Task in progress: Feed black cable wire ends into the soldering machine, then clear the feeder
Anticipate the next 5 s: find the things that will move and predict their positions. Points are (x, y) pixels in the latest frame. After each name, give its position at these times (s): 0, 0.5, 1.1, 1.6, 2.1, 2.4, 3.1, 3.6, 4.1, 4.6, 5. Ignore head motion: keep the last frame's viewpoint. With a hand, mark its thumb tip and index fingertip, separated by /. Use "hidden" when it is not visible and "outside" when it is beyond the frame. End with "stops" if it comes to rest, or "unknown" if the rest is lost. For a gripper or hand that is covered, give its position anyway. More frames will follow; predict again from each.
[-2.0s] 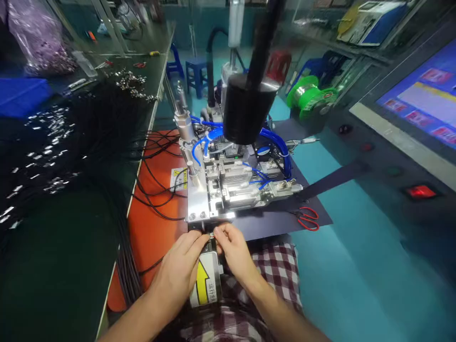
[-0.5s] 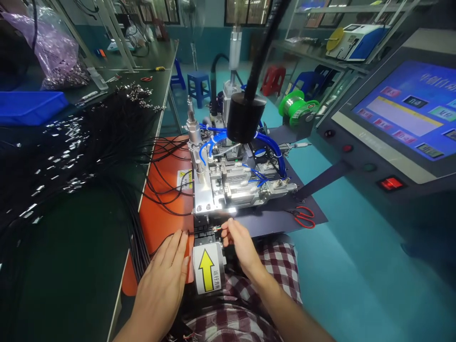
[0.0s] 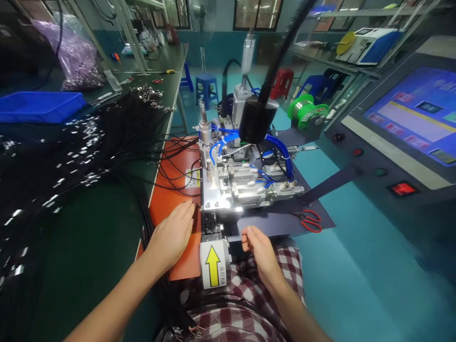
black cable with stripped wire ends: (195, 223) (176, 218) stops
black cable with stripped wire ends: hidden hidden (222, 251) (226, 243) (228, 248) (228, 241) stops
left hand: (190, 220)/(196, 206) (164, 277)/(168, 290) (222, 255)/(232, 243) (225, 244)/(227, 256) (228, 250)/(229, 262) (225, 243)/(226, 254) (231, 240)/(233, 240) (229, 239)/(227, 247) (229, 241)/(228, 248) (233, 242)/(231, 247) (233, 240)/(232, 246)
right hand: (247, 226)/(244, 236) (250, 229)/(248, 241) (229, 253)/(227, 244) (242, 238)/(237, 240) (234, 237)/(236, 248) (243, 238)/(237, 244) (230, 245)/(232, 251) (229, 244)/(231, 252) (232, 244)/(233, 245) stops

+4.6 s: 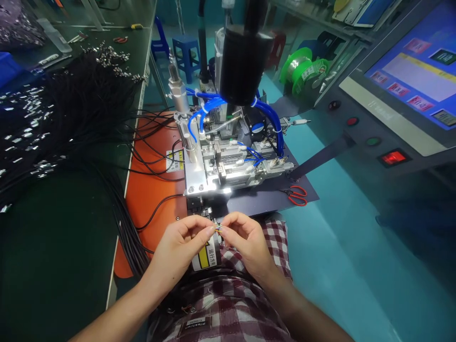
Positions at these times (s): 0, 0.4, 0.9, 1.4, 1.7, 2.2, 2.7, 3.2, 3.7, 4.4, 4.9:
black cable with stripped wire ends: (215, 228) (215, 228) (217, 235) (216, 230) (215, 227) (214, 226) (214, 223) (207, 211) stops
left hand: (218, 228)/(218, 232) (219, 226)/(218, 231) (222, 233)/(219, 238) (218, 227)/(216, 233) (217, 227)/(215, 234) (216, 227)/(215, 231) (214, 224)/(213, 229) (196, 215)/(206, 212) (190, 218)/(207, 209) stops
right hand: (220, 228)/(222, 230) (218, 228)/(221, 233) (221, 227)/(223, 235) (221, 229)/(224, 237) (221, 226)/(223, 233) (218, 225)/(220, 233) (214, 224)/(217, 231) (214, 207)/(218, 213) stops

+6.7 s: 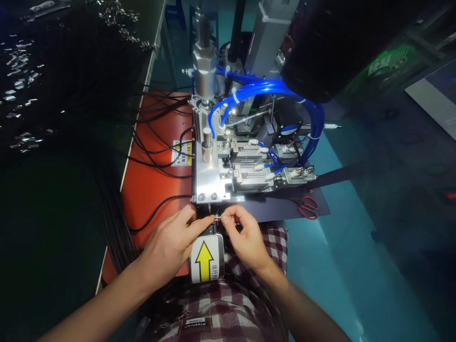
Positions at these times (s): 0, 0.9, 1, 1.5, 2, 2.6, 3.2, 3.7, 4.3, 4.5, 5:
black cable with stripped wire ends: (217, 218) (217, 218) (217, 218) (217, 218) (217, 218) (216, 218) (214, 220) (221, 241) (215, 237) stops
left hand: (200, 229)/(213, 217) (202, 229)/(213, 218) (201, 230)/(213, 218) (202, 229)/(213, 218) (202, 230)/(214, 218) (201, 229)/(213, 217) (200, 229)/(212, 217) (220, 244)/(224, 246) (213, 233)/(209, 242) (220, 233)/(216, 236) (219, 232)/(213, 245)
right hand: (224, 217)/(223, 221) (224, 216)/(223, 221) (225, 216)/(223, 221) (225, 216)/(223, 221) (225, 217)/(223, 221) (223, 217)/(223, 222) (228, 218)/(227, 224) (226, 240)/(227, 249) (226, 238)/(225, 248) (226, 237)/(225, 246) (228, 234)/(225, 238)

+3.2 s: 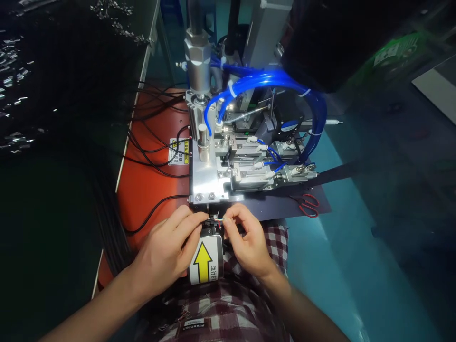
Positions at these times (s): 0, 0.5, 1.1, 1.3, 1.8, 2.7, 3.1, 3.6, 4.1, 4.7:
black cable with stripped wire ends: (212, 220) (219, 244) (213, 239) (215, 238) (215, 238) (213, 241) (214, 239) (215, 241) (210, 228) (215, 218)
left hand: (198, 230)/(210, 218) (218, 247)/(222, 248) (211, 235)/(207, 244) (217, 236)/(214, 237) (217, 234)/(211, 247) (216, 239)/(214, 247) (216, 234)/(212, 246) (215, 246)/(218, 243) (206, 232)/(207, 227) (196, 230)/(215, 219)
right hand: (226, 219)/(225, 225) (224, 242)/(225, 251) (225, 240)/(224, 251) (224, 238)/(224, 248) (226, 236)/(223, 240) (216, 240)/(220, 244) (219, 238)/(219, 237) (218, 237)/(220, 244) (222, 224)/(224, 230) (220, 216)/(223, 222)

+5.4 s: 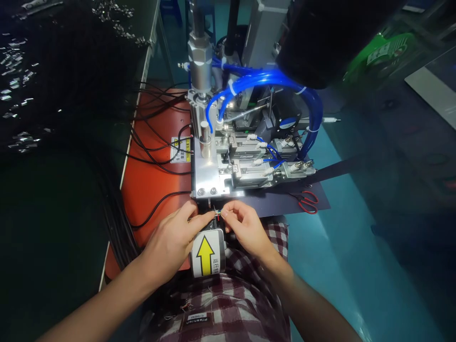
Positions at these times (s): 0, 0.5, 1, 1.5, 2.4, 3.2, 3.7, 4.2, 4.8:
left hand: (200, 225)/(216, 213) (202, 224)/(213, 213) (198, 223)/(211, 216) (196, 222)/(208, 219) (198, 223)/(209, 218) (196, 223)/(208, 217) (196, 222)/(208, 216) (195, 220)/(207, 219) (195, 217)/(207, 218)
right hand: (221, 211)/(223, 216) (221, 210)/(222, 217) (220, 206)/(222, 214) (214, 209)/(215, 213) (224, 206)/(225, 212) (219, 216)/(218, 225) (220, 213)/(223, 221) (220, 205)/(222, 215) (221, 206)/(221, 215)

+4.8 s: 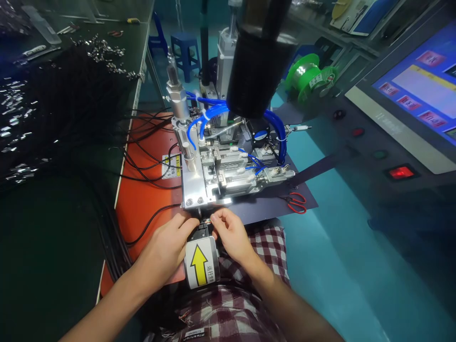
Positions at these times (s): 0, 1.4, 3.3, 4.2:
black cable with stripped wire ends: (204, 221) (192, 230) (150, 217) (150, 217)
black cable with stripped wire ends: hidden hidden (148, 282) (207, 250)
left hand: (187, 228)/(200, 227) (168, 265)/(167, 237) (125, 267)/(149, 265) (204, 261)/(209, 264)
right hand: (212, 215)/(213, 223) (210, 216)/(212, 226) (235, 223)/(236, 234) (228, 246)/(224, 245)

